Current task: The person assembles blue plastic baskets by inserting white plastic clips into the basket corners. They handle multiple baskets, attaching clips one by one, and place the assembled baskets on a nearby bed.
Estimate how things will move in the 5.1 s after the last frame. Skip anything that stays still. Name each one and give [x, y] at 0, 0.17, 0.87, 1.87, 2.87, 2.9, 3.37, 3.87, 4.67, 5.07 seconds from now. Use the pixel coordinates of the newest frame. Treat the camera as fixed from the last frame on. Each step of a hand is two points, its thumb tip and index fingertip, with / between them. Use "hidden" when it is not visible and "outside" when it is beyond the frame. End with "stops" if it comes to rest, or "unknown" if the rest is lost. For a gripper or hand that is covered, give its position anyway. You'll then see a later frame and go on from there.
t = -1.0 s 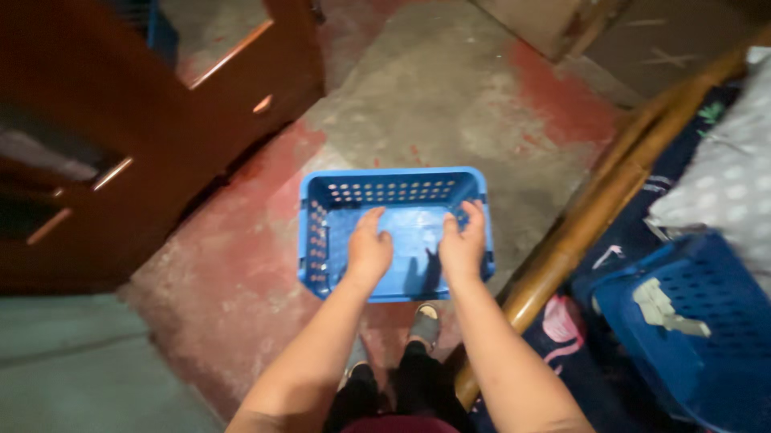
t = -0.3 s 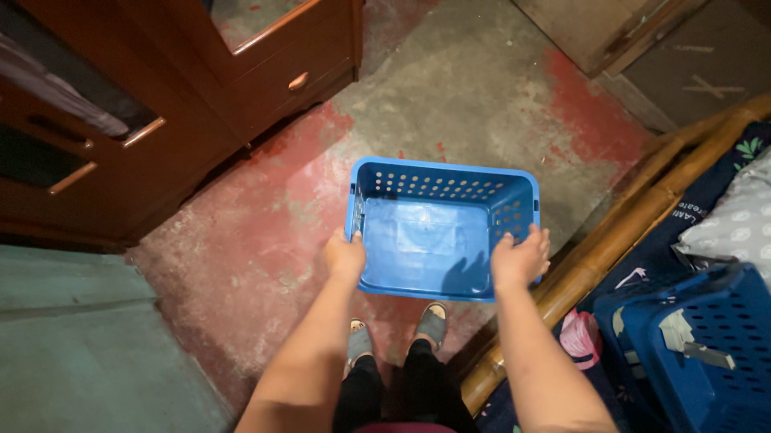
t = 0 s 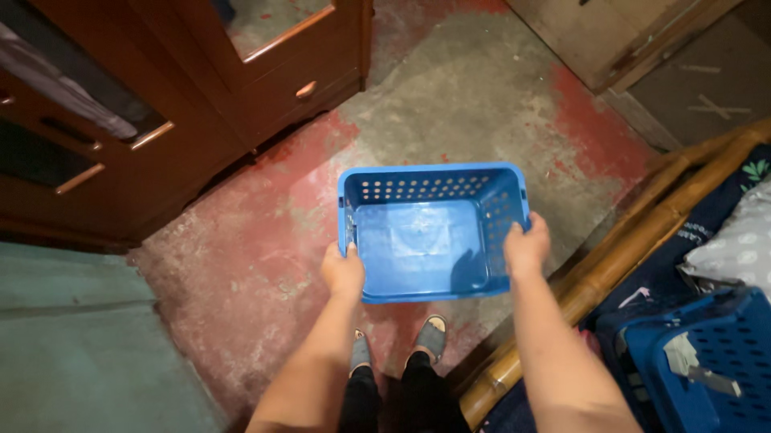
stack of blue plastic baskets with white clips: [431, 232] [426, 221] [451, 231] [450, 221] [361, 179] [360, 179] [400, 187] [390, 177] [391, 188] [391, 193]
left hand: [352, 244]/[346, 241] [352, 244]/[346, 243] [365, 284]/[370, 268] [382, 279]/[374, 263] [344, 266]/[340, 262] [342, 265]/[338, 261] [328, 236]/[339, 242] [319, 220]/[330, 224] [327, 209]/[328, 210] [334, 212]/[328, 215]
right hand: [514, 223]/[531, 213] [499, 209]/[519, 196] [359, 278]/[372, 260] [374, 283]/[377, 266] [334, 276]/[338, 259] [333, 275]/[337, 259] [323, 258]/[328, 249] [312, 247]/[323, 248] [311, 227]/[322, 231] [316, 228]/[326, 235]

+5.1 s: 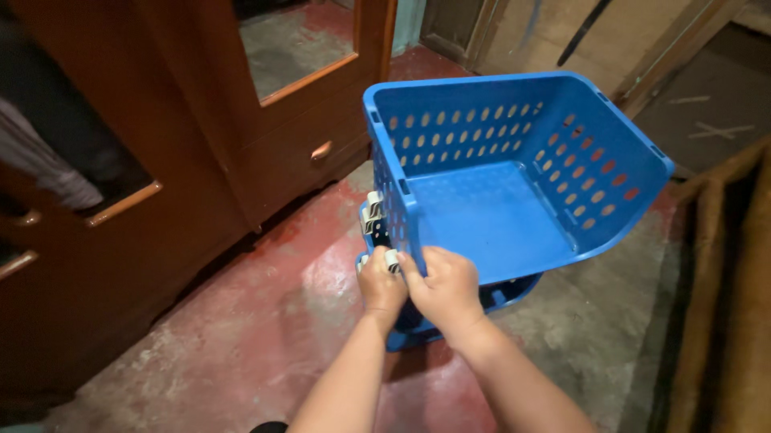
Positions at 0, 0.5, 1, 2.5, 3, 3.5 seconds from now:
left hand: [400, 256]/[392, 260] [399, 255]/[392, 259] [402, 249]/[391, 255] [386, 264]/[383, 245] [371, 205]/[351, 179] [371, 199]/[366, 191]
right hand: [403, 256]/[417, 268] [400, 258]/[423, 276] [393, 252]/[411, 256] [397, 235]/[405, 235] [404, 244]/[407, 235] [410, 239]/[424, 249]

